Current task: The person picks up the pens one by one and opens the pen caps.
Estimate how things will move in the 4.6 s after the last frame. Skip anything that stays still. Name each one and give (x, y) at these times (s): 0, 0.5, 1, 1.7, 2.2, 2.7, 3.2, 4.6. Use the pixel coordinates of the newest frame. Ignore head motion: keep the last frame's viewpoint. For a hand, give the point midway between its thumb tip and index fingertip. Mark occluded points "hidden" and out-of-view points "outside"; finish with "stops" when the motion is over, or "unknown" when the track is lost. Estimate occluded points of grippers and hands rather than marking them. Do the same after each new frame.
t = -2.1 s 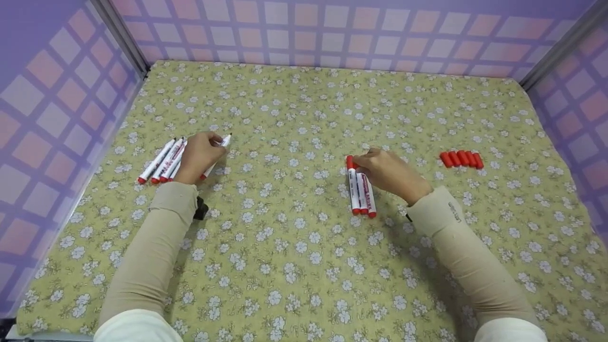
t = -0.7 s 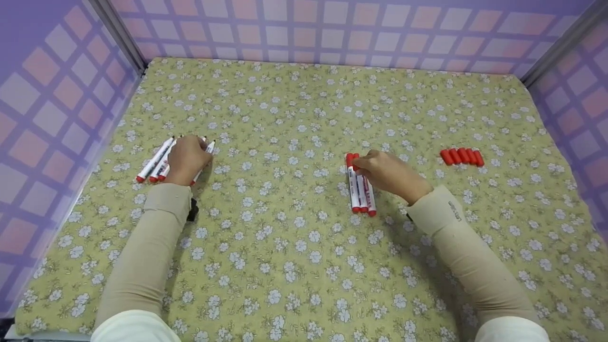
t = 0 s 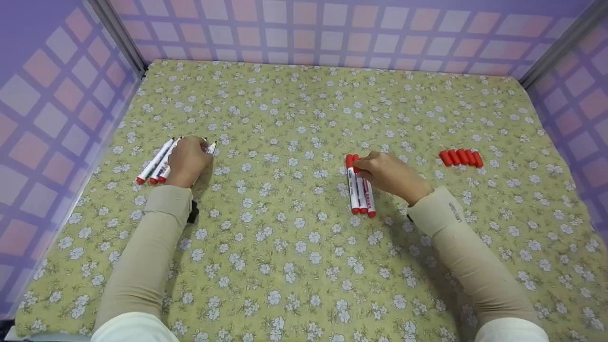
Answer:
red pen cap: (356, 169) (368, 160) (380, 151) (418, 142) (446, 138) (467, 141) (483, 148) (483, 159)
left hand: (206, 148) (218, 137) (250, 141) (298, 155) (322, 163) (336, 168) (342, 169) (351, 172)
right hand: (351, 170) (356, 163) (373, 151) (409, 139) (439, 135) (461, 137) (477, 144) (478, 154)

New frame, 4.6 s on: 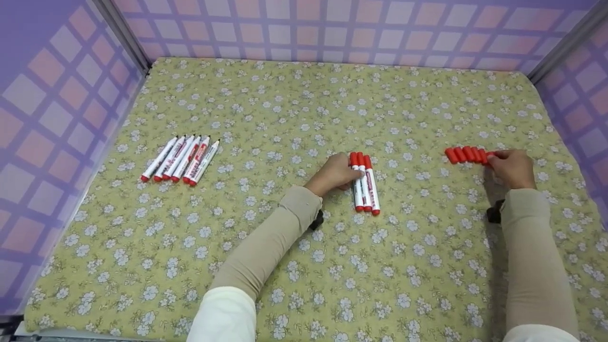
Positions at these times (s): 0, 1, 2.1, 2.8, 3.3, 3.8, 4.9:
white marker pen: (357, 186) (354, 186) (350, 183) (339, 174) (329, 170) (323, 161) (311, 151)
red pen cap: (353, 159) (354, 159) (353, 156) (357, 149) (356, 155) (351, 155) (341, 153)
left hand: (355, 170) (354, 170) (351, 167) (347, 156) (343, 156) (337, 153) (330, 151)
right hand: (484, 151) (485, 153) (485, 151) (486, 143) (459, 130) (405, 135) (335, 153)

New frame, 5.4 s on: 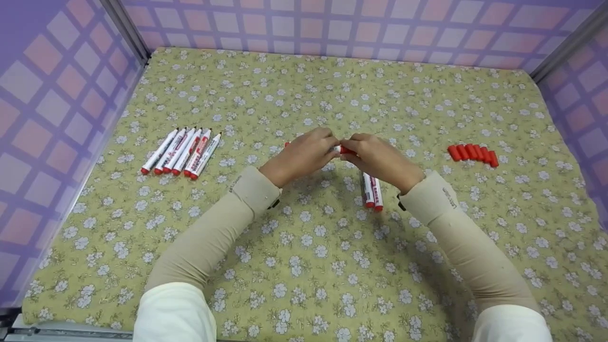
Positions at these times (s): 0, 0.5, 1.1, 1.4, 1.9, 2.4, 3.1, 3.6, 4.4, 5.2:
white marker pen: (319, 148) (328, 154) (331, 159) (331, 159) (325, 156) (313, 152) (281, 148) (258, 143) (231, 149) (220, 151)
red pen cap: (346, 149) (344, 154) (345, 157) (345, 157) (350, 155) (353, 155) (356, 156) (360, 156) (362, 159) (363, 160)
left hand: (336, 148) (338, 154) (337, 158) (336, 159) (332, 156) (322, 149) (292, 142) (268, 135) (239, 135) (217, 143)
right hand: (336, 150) (339, 157) (342, 158) (341, 158) (347, 157) (348, 157) (352, 160) (355, 160) (357, 159) (360, 165)

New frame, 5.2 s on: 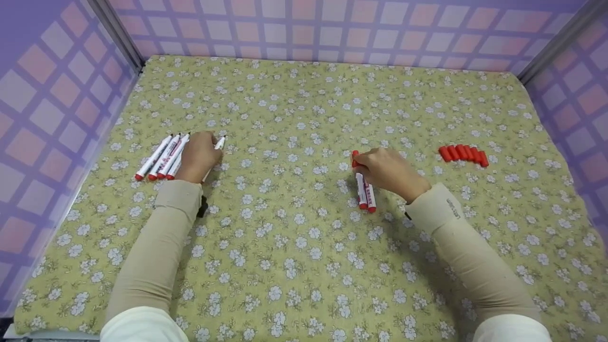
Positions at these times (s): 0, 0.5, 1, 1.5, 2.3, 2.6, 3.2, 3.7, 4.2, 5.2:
red pen cap: (355, 162) (354, 163) (356, 164) (377, 156) (407, 146) (420, 149) (434, 152) (439, 152) stops
left hand: (211, 148) (207, 149) (213, 149) (233, 138) (290, 146) (309, 154) (338, 163) (346, 163) (350, 166) (355, 164)
right hand: (352, 167) (352, 168) (352, 167) (358, 155) (399, 146) (413, 149) (425, 153) (431, 152) stops

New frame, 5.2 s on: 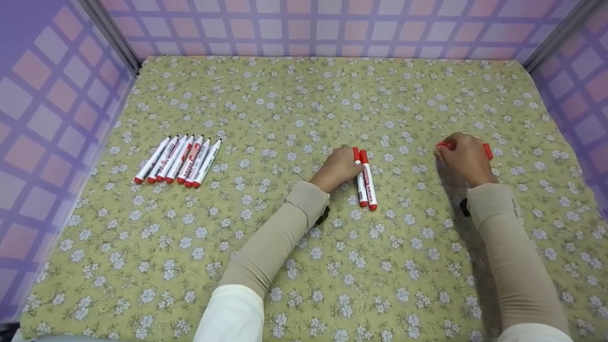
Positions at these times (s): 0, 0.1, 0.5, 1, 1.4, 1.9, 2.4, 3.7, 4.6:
white marker pen: (361, 181) (360, 181) (357, 182) (349, 182) (347, 181) (347, 180) (342, 173) (324, 167) (322, 160)
red pen cap: (356, 154) (355, 154) (356, 154) (354, 154) (353, 154) (354, 152) (360, 148) (352, 166) (349, 161)
left hand: (355, 161) (355, 161) (355, 164) (350, 164) (346, 164) (347, 163) (351, 157) (338, 164) (337, 160)
right hand: (435, 143) (435, 143) (432, 143) (428, 143) (426, 142) (421, 140) (410, 139) (355, 161) (338, 164)

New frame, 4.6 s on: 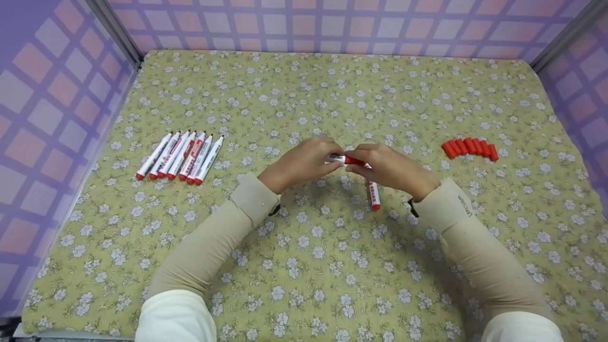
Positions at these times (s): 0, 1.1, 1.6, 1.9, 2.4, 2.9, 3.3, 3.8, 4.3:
white marker pen: (326, 159) (328, 165) (328, 167) (328, 168) (325, 165) (316, 162) (305, 159) (281, 148) (253, 144)
left hand: (341, 159) (340, 164) (340, 165) (339, 166) (337, 163) (325, 161) (315, 156) (293, 146) (261, 135)

